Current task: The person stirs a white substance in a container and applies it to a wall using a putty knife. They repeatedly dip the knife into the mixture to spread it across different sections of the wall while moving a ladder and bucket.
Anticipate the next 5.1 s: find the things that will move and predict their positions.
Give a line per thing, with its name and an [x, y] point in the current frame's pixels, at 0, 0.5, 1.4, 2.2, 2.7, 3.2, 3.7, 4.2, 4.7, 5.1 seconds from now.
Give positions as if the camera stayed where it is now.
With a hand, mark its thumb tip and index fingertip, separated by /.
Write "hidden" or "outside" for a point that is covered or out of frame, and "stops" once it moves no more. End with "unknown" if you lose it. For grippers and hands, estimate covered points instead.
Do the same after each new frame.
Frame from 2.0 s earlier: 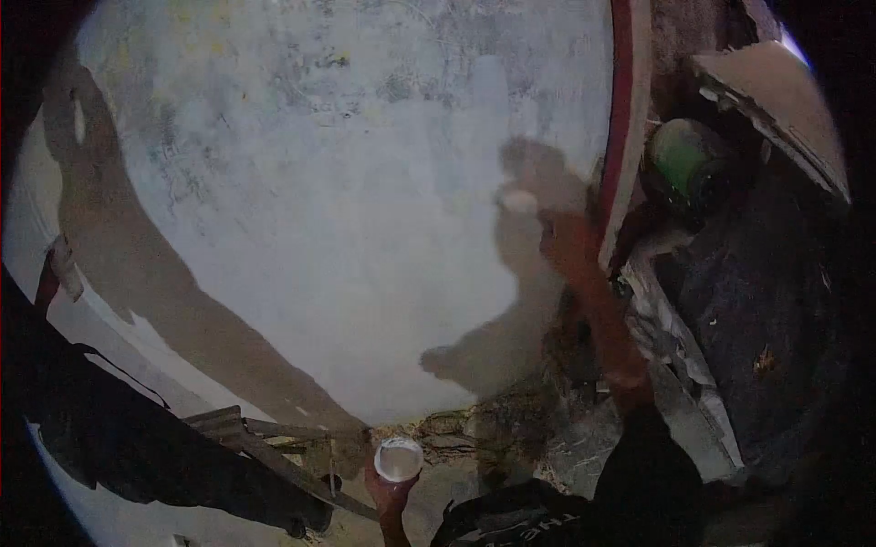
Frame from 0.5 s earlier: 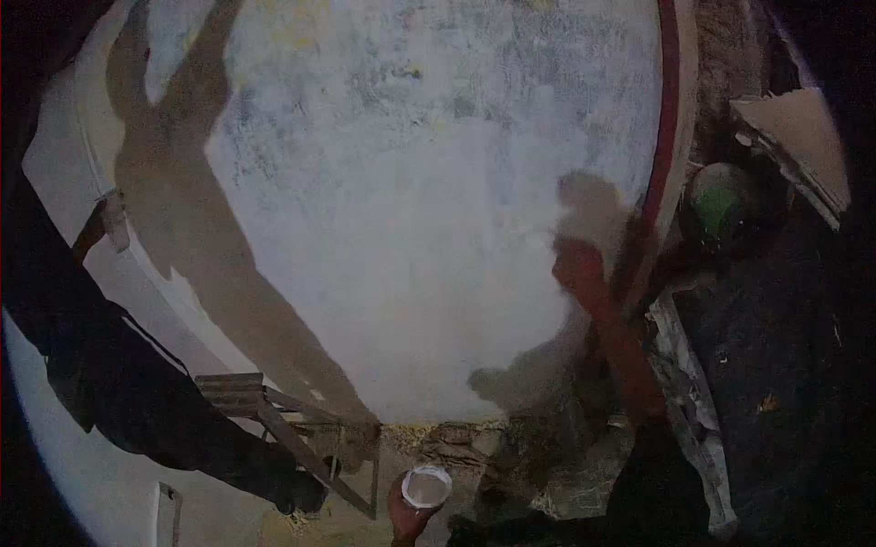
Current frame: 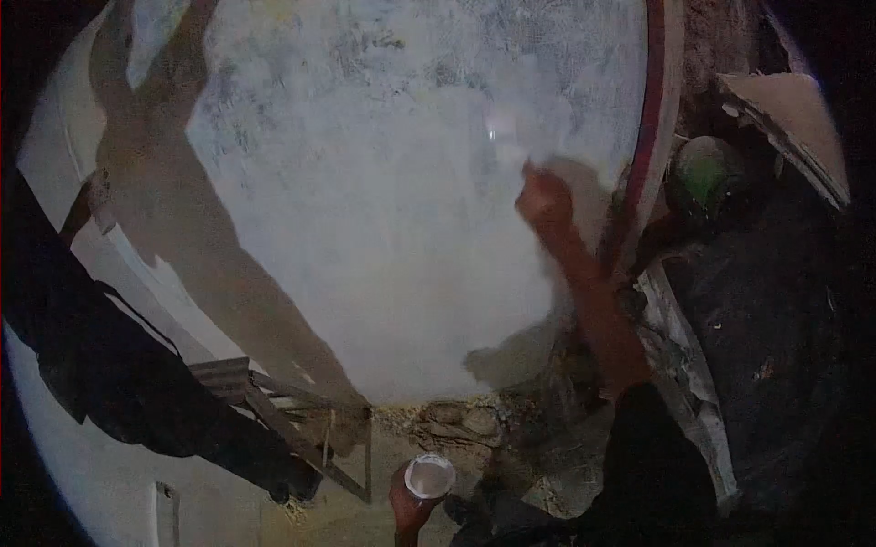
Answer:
small white plastic paint cup: [430, 477] [463, 489] [430, 528] [433, 534] [434, 531] outside hidden hidden hidden hidden
flat paintbrush coated in white: [513, 148] [516, 96] [500, 71] [462, 130] [460, 329] [379, 535] outside hidden hidden hidden
left hand: [447, 485]/[414, 460] [482, 498]/[443, 475] [453, 531]/[408, 520] [456, 532]/[410, 530] [453, 532]/[410, 534] outside unknown
right hand: [525, 187]/[531, 179] [530, 128]/[534, 121] [514, 116]/[518, 107] [478, 151]/[481, 138] [458, 334]/[459, 323] [400, 525]/[394, 517] outside unknown

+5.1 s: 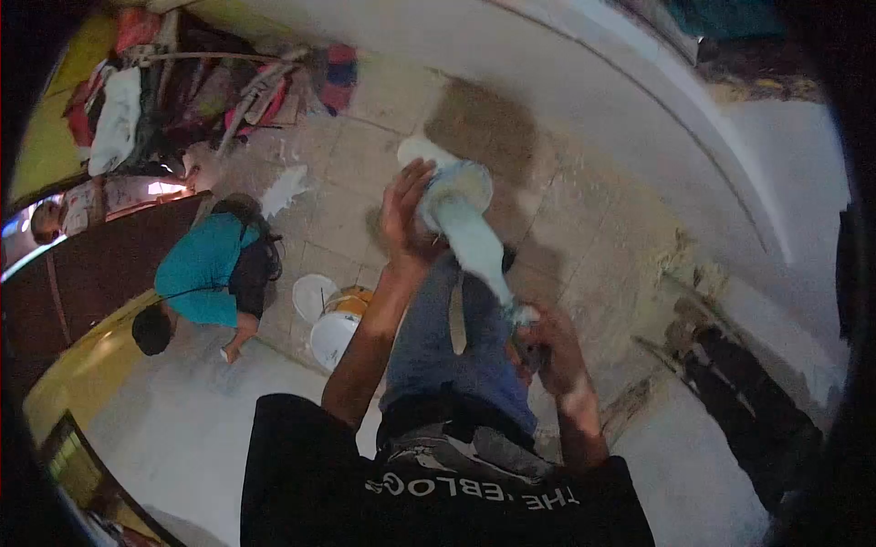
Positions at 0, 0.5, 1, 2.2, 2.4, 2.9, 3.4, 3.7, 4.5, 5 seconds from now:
small white plastic paint cup: [453, 196] [520, 130] [528, 118] [541, 116] [538, 117] [538, 106] [537, 119] stops
flat paintbrush coated in white: [479, 250] [522, 144] [533, 131] [608, 120] [597, 95] [581, 103] [599, 95] [579, 117] [579, 113] [600, 112]
left hand: [467, 204]/[428, 156] [521, 146]/[515, 114] [530, 135]/[526, 105] [543, 131]/[535, 99] [540, 132]/[534, 102] [538, 122]/[535, 91] [538, 135]/[534, 104] stops
right hand: [523, 307]/[508, 284] [537, 166]/[534, 168] [543, 154]/[543, 154] [595, 143]/[602, 143] [588, 123]/[594, 122] [582, 118]/[585, 119] [591, 122]/[596, 121] [582, 133]/[584, 135] [575, 131]/[581, 131] [603, 127]/[608, 127]

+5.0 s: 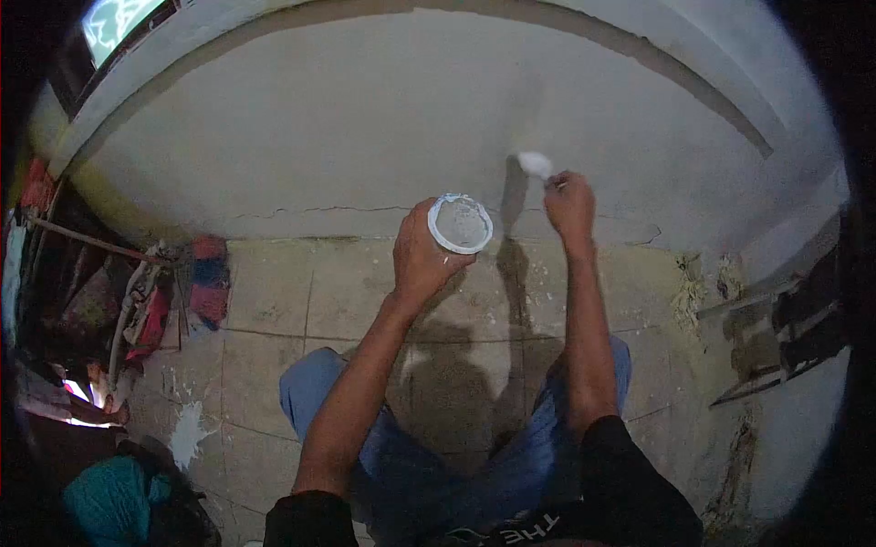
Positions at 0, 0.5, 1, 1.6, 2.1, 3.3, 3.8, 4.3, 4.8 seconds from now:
flat paintbrush coated in white: [537, 167] [534, 177] [534, 138] [508, 214] [562, 164] [588, 112] [512, 224] [574, 158] [530, 198]
right hand: [552, 184]/[556, 182] [547, 198]/[551, 199] [551, 163]/[556, 164] [516, 235]/[521, 234] [573, 187]/[576, 183] [590, 166]/[593, 161] [519, 245]/[524, 244] [583, 189]/[588, 181] [535, 231]/[539, 226]

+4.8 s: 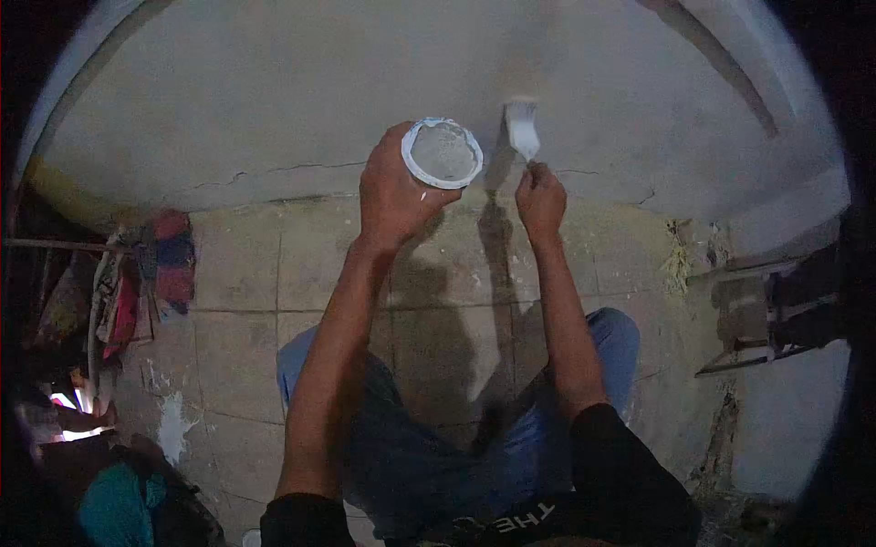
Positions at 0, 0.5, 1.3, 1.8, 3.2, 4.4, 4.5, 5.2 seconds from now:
flat paintbrush coated in white: [523, 134] [534, 123] [508, 159] [528, 110] [606, 33] [510, 202] [511, 208] [494, 190]
right hand: [529, 171]/[534, 166] [549, 148]/[553, 145] [525, 174]/[530, 171] [536, 151]/[542, 147] [607, 94]/[606, 99] [519, 205]/[526, 202] [530, 204]/[542, 198] [502, 206]/[510, 205]

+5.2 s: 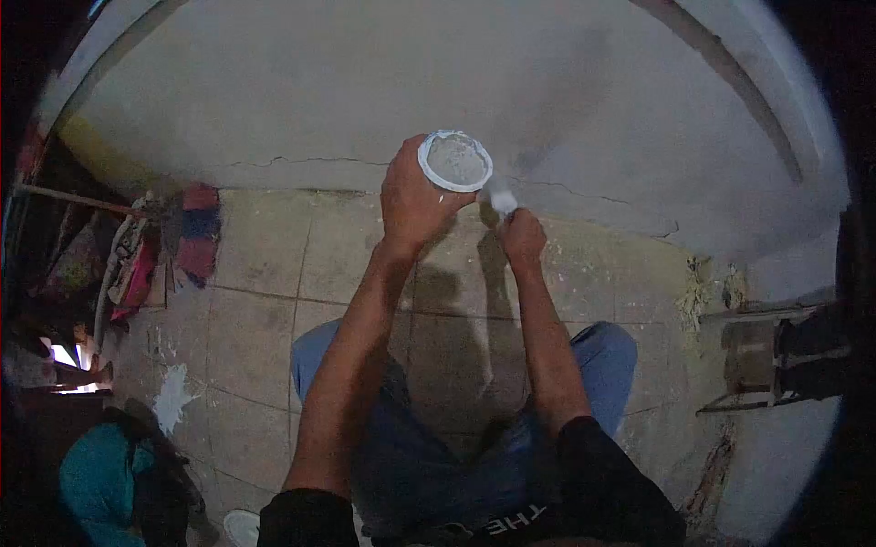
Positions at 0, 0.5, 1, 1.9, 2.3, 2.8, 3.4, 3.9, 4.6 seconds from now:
small white plastic paint cup: [454, 161] [455, 161] [454, 162] [511, 145] [515, 164] [516, 156] [517, 160] [523, 163] [525, 165]
flat paintbrush coated in white: [502, 201] [581, 95] [509, 221] [569, 156] [567, 146] [646, 115] [618, 154] [658, 177] [713, 133]
left hand: [474, 190]/[436, 138] [476, 188]/[435, 141] [476, 192]/[439, 139] [537, 180]/[496, 126] [532, 195]/[498, 139] [539, 183]/[499, 132] [541, 183]/[495, 136] [547, 190]/[497, 138] [545, 193]/[505, 139]
right hand: [508, 216]/[516, 216] [587, 158]/[596, 148] [526, 230]/[533, 225] [590, 187]/[592, 187] [569, 182]/[569, 182] [655, 163]/[654, 155] [641, 187]/[645, 183] [678, 204]/[680, 202] [708, 180]/[706, 179]

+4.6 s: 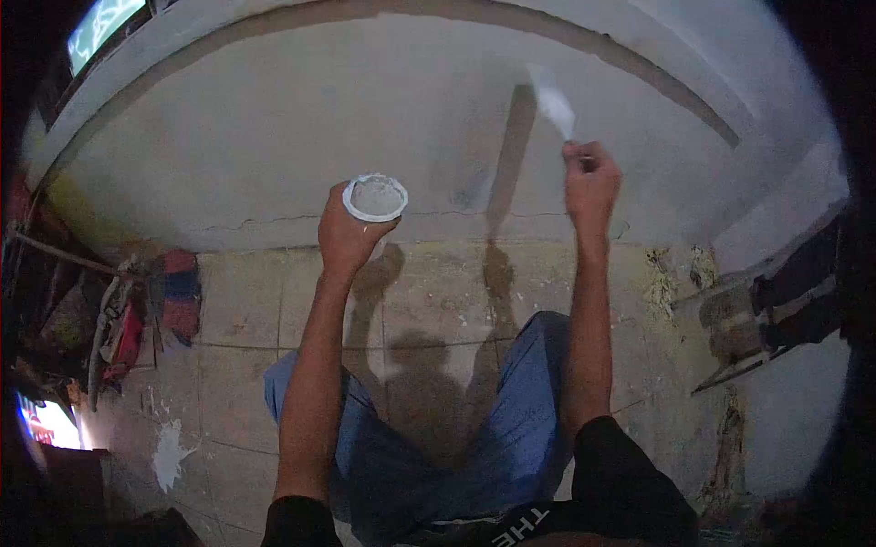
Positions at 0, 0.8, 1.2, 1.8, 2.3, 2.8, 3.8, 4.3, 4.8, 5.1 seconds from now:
flat paintbrush coated in white: [554, 107] [453, 227] [449, 208] [451, 212] [491, 153] [455, 217] [457, 243] [491, 132] [464, 253] [488, 151]
left hand: [397, 216]/[356, 181] [397, 219]/[362, 180] [398, 221]/[363, 178] [411, 220]/[371, 178] stops
right hand: [560, 153]/[564, 153] [464, 230]/[466, 227] [464, 229]/[471, 225] [460, 241]/[464, 230] [504, 174]/[509, 172] [458, 237]/[467, 234] [455, 244]/[467, 244] [497, 175]/[500, 171] [465, 250]/[473, 251] [503, 172]/[510, 170]

